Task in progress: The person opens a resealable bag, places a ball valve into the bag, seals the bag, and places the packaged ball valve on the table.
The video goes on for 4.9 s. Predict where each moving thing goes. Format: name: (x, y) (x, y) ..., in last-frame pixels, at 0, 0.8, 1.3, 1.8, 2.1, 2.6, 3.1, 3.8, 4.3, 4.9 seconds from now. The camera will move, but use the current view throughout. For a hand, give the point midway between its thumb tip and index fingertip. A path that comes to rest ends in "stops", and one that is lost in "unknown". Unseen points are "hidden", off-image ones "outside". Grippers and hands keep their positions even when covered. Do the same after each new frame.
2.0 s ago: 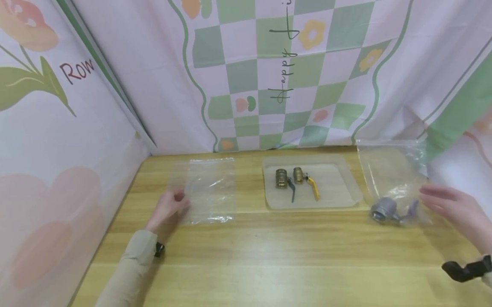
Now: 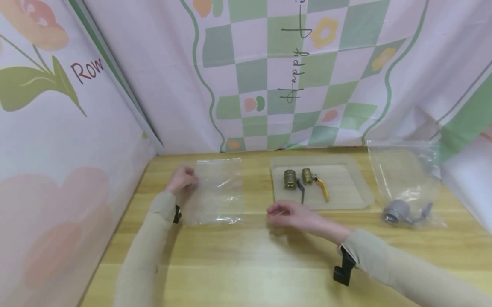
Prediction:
clear resealable plastic bag: (218, 191) (218, 191) (217, 193) (216, 193) (215, 193) (218, 192) (227, 196) (251, 207) (268, 213) (288, 227)
left hand: (206, 175) (207, 169) (207, 169) (209, 171) (208, 172) (207, 173) (218, 171) (237, 173) (253, 174) (270, 191)
right hand: (279, 216) (261, 209) (258, 209) (256, 207) (252, 208) (251, 209) (266, 216) (296, 236) (316, 245) (328, 246)

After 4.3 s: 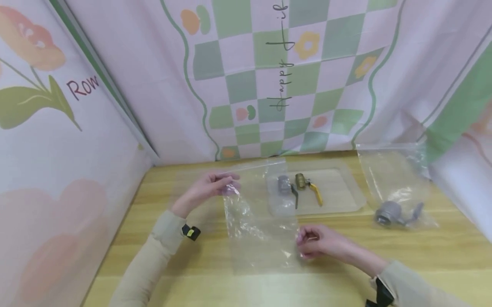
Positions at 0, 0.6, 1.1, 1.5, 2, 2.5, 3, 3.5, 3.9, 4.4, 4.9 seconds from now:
clear resealable plastic bag: (261, 218) (281, 231) (282, 244) (288, 250) (291, 254) (291, 257) (293, 260) (289, 261) stops
left hand: (245, 180) (262, 196) (269, 207) (276, 216) (278, 217) (280, 222) (289, 227) stops
right hand: (309, 248) (321, 248) (327, 224) (331, 208) (322, 210) (318, 222) (313, 226) (313, 228) (310, 227) stops

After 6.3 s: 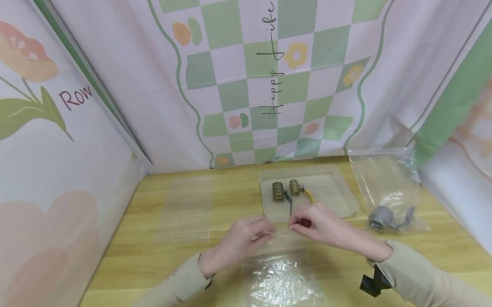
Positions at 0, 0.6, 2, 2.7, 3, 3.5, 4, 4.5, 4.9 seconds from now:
left hand: (285, 236) (282, 237) (276, 234) stops
right hand: (300, 228) (300, 225) (306, 220) (308, 219) (309, 217) (307, 219) (302, 222) (304, 218) (304, 216)

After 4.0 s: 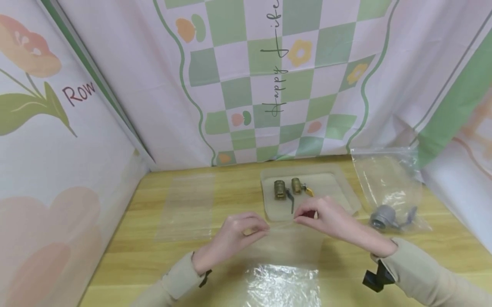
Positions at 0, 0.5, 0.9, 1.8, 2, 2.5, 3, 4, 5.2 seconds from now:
right hand: (305, 221) (306, 217) (306, 215) (302, 220) (303, 220) (305, 217) (307, 211) (320, 186) (317, 188)

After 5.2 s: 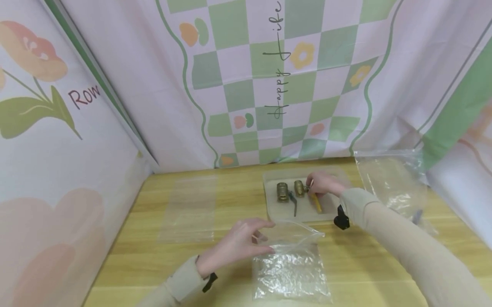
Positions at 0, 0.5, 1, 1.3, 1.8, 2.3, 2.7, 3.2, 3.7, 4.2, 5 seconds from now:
brass ball valve with yellow handle: (304, 190) (305, 191) (303, 192) (303, 193) (304, 186) (305, 181) (302, 181) (293, 186) (285, 198) (282, 209) (282, 224)
right hand: (320, 190) (318, 190) (316, 191) (317, 194) (318, 189) (317, 183) (315, 182) (306, 188) (300, 198) (296, 209) (295, 221)

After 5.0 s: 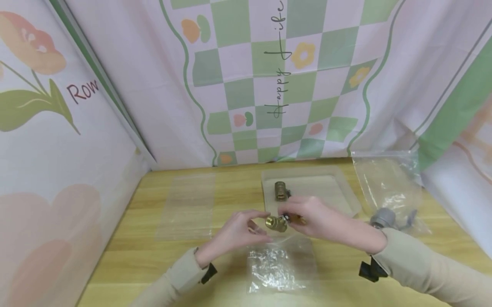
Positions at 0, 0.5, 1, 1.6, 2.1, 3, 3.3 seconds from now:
brass ball valve with yellow handle: (282, 222) (280, 232) (280, 234) (279, 235) (275, 239) (284, 239) (285, 238)
right hand: (294, 219) (294, 227) (294, 229) (293, 231) (285, 242) (301, 233) (319, 236)

